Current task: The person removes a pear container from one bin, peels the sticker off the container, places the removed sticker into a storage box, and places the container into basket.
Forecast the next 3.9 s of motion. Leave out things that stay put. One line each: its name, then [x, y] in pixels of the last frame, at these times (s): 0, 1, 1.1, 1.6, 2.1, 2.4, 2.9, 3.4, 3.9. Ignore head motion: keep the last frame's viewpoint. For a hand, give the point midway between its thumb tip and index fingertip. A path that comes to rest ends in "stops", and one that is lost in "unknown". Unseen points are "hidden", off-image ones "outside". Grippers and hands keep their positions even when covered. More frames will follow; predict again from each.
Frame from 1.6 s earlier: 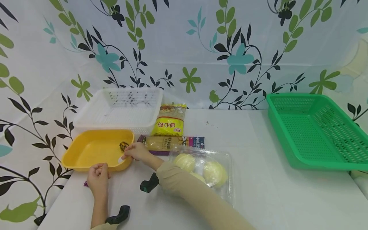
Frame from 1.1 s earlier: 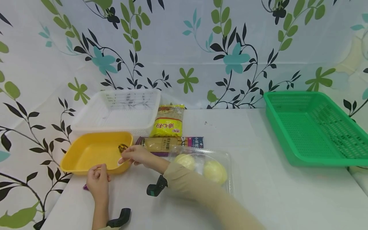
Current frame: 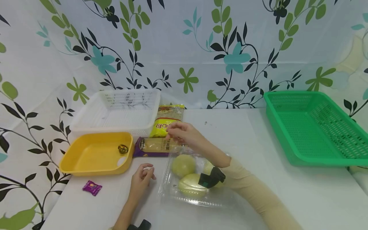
left hand: [150, 167] [160, 171] [160, 172] [160, 172] [161, 173] [161, 173] [161, 175] [161, 170] [163, 171]
right hand: [165, 131] [230, 147] [232, 151] [230, 161] [229, 163] [229, 164] [229, 164] [229, 164] [227, 169]

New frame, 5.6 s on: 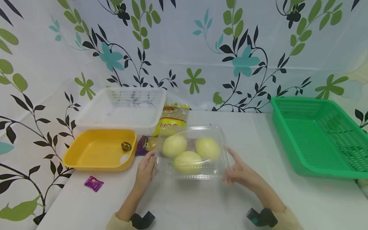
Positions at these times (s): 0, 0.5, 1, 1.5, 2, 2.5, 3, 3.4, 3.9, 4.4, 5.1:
clear plastic container of pears: [191, 152] [184, 140] [177, 134] [168, 127] [162, 126] [153, 123] [143, 120] [138, 116] [135, 112] [134, 107] [130, 106]
left hand: [154, 153] [148, 142] [140, 137] [129, 137] [123, 136] [116, 136] [109, 133] [103, 128] [100, 121] [100, 115] [98, 114]
right hand: [223, 159] [215, 148] [209, 141] [197, 133] [191, 131] [181, 130] [171, 127] [166, 124] [161, 119] [158, 112] [153, 109]

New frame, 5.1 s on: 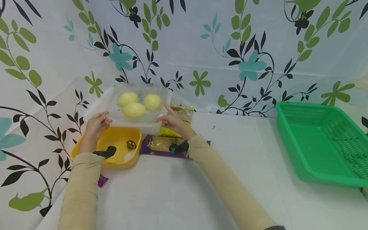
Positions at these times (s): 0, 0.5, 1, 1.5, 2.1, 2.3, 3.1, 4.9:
left hand: [106, 111] [108, 116] [109, 117] [109, 117] [109, 117] [110, 118] [112, 119] unknown
right hand: [159, 109] [160, 113] [160, 113] [158, 113] [159, 112] [157, 112] [145, 117] unknown

